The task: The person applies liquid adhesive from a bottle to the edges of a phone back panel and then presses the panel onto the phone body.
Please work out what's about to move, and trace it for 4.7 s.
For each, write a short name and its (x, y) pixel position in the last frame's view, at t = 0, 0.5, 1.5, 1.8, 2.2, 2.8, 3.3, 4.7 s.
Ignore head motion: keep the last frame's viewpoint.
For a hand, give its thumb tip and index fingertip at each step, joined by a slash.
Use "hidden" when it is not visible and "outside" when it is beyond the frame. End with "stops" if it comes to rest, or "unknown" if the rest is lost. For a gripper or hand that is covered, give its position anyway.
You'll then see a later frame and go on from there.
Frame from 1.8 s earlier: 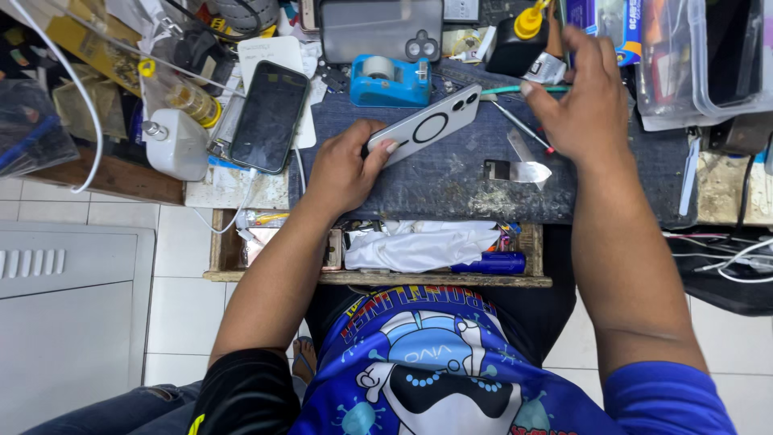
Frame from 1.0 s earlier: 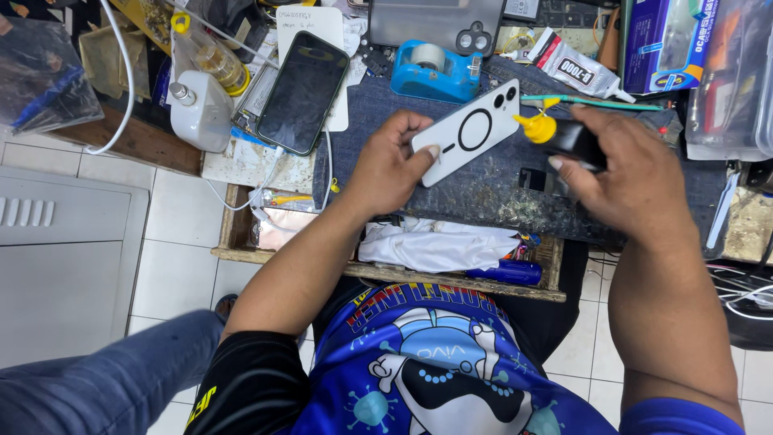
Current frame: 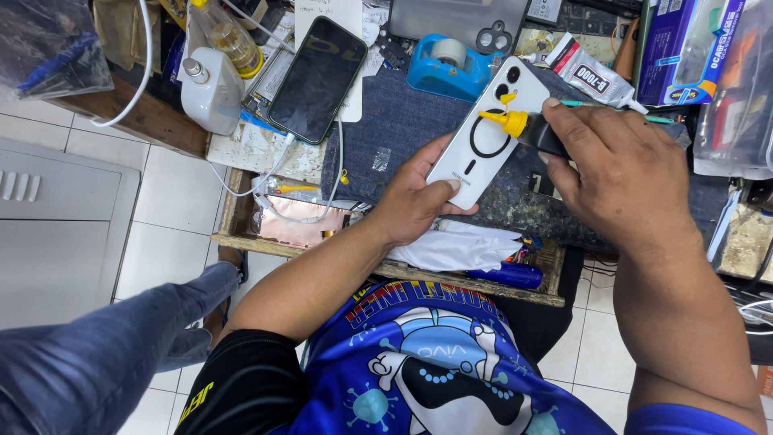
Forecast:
white phone with black ring: (488, 133) (486, 137) (485, 140) (486, 139) (487, 141) (487, 140) (489, 142) (454, 138)
black bottle with yellow nozzle: (543, 133) (541, 129) (527, 137) (520, 145) (505, 164) (493, 178) (485, 189) (621, 45)
left hand: (456, 185)/(465, 135) (456, 186)/(463, 138) (457, 185)/(465, 140) (459, 185)/(467, 139) (459, 186)/(465, 140) (463, 195)/(468, 141) (464, 201)/(466, 144) (453, 182)/(466, 123)
right hand: (549, 158)/(549, 103) (549, 152)/(548, 100) (535, 162)/(528, 112) (534, 166)/(520, 119) (523, 186)/(501, 143) (519, 192)/(491, 157) (511, 202)/(483, 170) (621, 68)/(677, 32)

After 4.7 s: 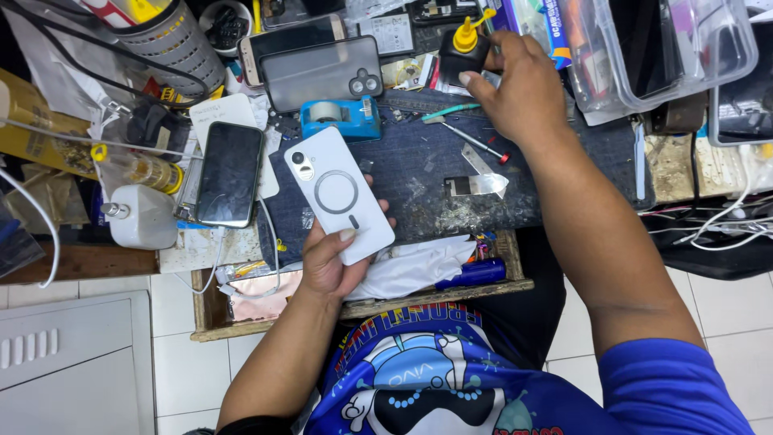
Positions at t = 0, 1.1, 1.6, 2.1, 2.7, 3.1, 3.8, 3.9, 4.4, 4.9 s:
white phone with black ring: (339, 196) (383, 204) (385, 201) (389, 197) (386, 198) (382, 199) (377, 202) (378, 203) (383, 206) (387, 208)
thin metal pry blade: (476, 185) (476, 185) (474, 193) (433, 162) (418, 174) hidden hidden hidden (418, 182) (423, 179)
left hand: (349, 235)/(350, 176) (386, 184)/(386, 168) (373, 190)/(370, 161) (378, 190)/(384, 171) (381, 195)/(388, 178) (381, 197)/(387, 181) (383, 203)/(387, 189) (384, 204)/(387, 188) (382, 201)/(386, 184) (387, 206)/(394, 193)
right hand: (467, 79)/(496, 35) (466, 152)/(464, 139) (496, 202)/(482, 178) (422, 167)/(426, 157) (405, 171)/(411, 171) (397, 173)/(406, 172) (392, 178)/(395, 172) (395, 177)/(400, 173) (402, 177)/(403, 176) (406, 179)/(406, 180)

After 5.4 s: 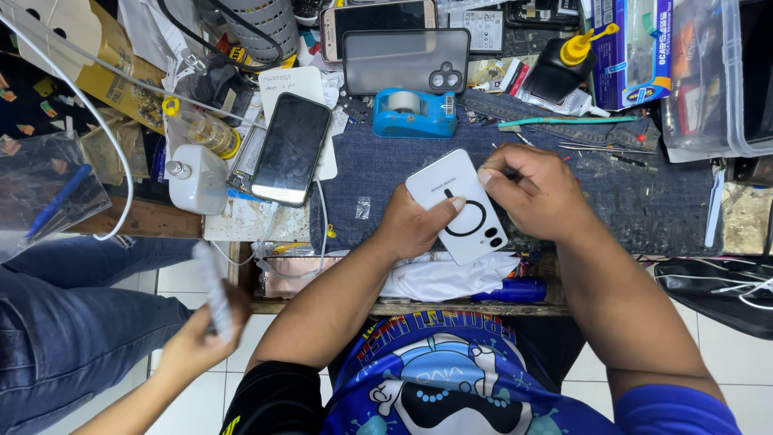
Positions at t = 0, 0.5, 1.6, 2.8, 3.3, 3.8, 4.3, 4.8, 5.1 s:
thin metal pry blade: (507, 174) (523, 165) (529, 178) (513, 169) (528, 159) (544, 185) (549, 173) (548, 191) (546, 195)
left hand: (459, 203)/(467, 187) (465, 187)/(470, 172) (462, 197)/(469, 183) (465, 203)/(472, 189) (466, 207)/(472, 193) (471, 193)/(476, 184) (474, 199)/(479, 189) stops
right hand: (487, 176)/(488, 176) (488, 162)/(490, 159) (484, 172)/(485, 174) (488, 176)/(489, 175) (502, 175)/(499, 172) (499, 175)/(499, 176) (504, 180)/(502, 186) stops

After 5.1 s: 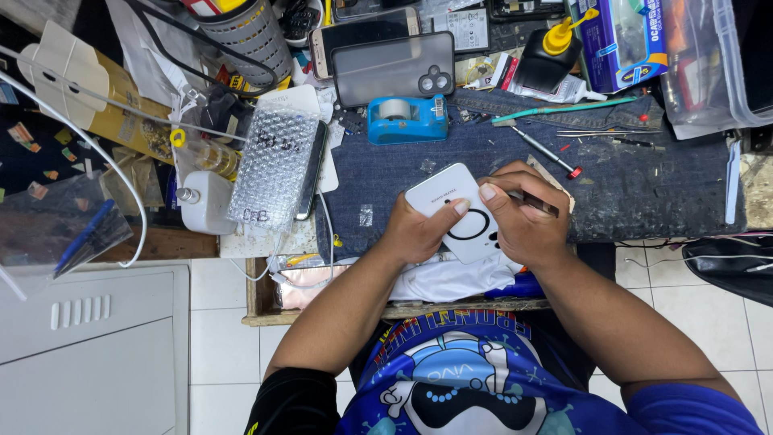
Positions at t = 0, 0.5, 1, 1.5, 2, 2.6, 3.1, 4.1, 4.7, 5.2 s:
white phone with black ring: (459, 214) (459, 213) (459, 211) (460, 212) (462, 214) (462, 216) (456, 217) (458, 208) (449, 202) (450, 202)
thin metal pry blade: (531, 199) (526, 203) (510, 194) (509, 183) (509, 173) (530, 188) (531, 182) (517, 186) (493, 169) (487, 171)
left hand: (464, 205)/(469, 200) (465, 208)/(471, 199) (466, 205)/(471, 196) (466, 206)/(471, 196) (468, 211)/(473, 201) (467, 210)/(472, 199) (458, 208)/(464, 199) (464, 205)/(470, 193) (443, 184)/(437, 154) (451, 187)/(442, 171)
right hand: (484, 189)/(483, 192) (486, 186)/(487, 189) (481, 181)/(482, 181) (478, 181)/(482, 177) (484, 182)/(485, 177) (494, 178)/(490, 178) (496, 192)/(497, 191) (476, 177)/(476, 178) (475, 170)/(479, 170) (470, 168)/(473, 171)

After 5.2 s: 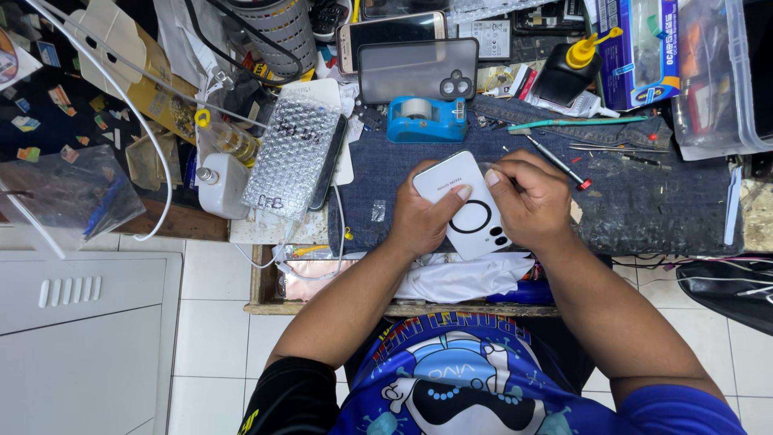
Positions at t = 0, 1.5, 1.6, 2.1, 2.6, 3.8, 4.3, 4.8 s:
thin metal pry blade: (505, 176) (525, 162) (527, 167) (522, 181) hidden (488, 172) (503, 199) (524, 228)
left hand: (466, 191)/(457, 174) (470, 194)/(470, 184) (468, 191)/(468, 185) (464, 187)/(459, 174) (473, 195)/(471, 193) (479, 200)/(475, 196) (478, 203)/(460, 163) (482, 204)/(484, 186)
right hand: (489, 172)/(491, 175) (498, 177)/(506, 179) (499, 181)/(503, 181) (488, 169)/(486, 171) (484, 174)/(487, 175) (481, 174)/(479, 167) (501, 191)/(497, 180) (498, 206)/(507, 196)

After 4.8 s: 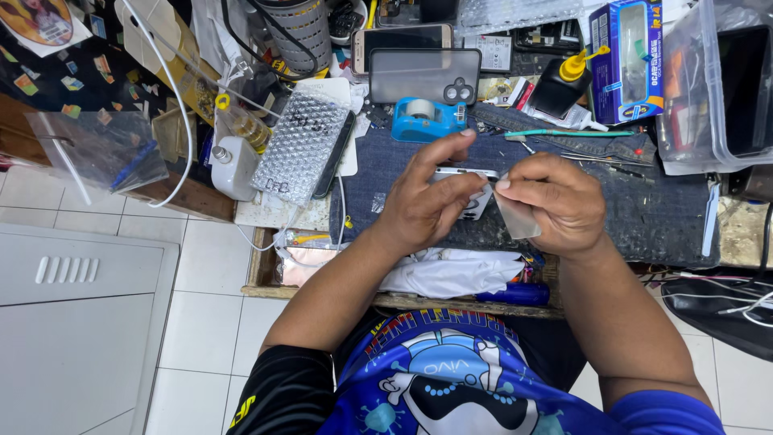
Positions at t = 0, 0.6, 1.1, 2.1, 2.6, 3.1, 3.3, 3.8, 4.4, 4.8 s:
white phone with black ring: (469, 191) (468, 198) (445, 227) (456, 202) (459, 194) (465, 193) (470, 193) (476, 193) stops
thin metal pry blade: (516, 214) (507, 202) (510, 147) (491, 136) stops
left hand: (477, 197)/(481, 178) (460, 207)/(473, 195) (453, 238)/(461, 233) (461, 216)/(471, 209) (452, 196)/(463, 187) (459, 196)/(472, 187) (461, 196)/(478, 187) (465, 196)/(486, 185) (468, 195)/(489, 183) (471, 196)/(492, 184)
right hand: (492, 199)/(501, 188) (520, 205)/(527, 198) (516, 166)/(520, 157) unknown

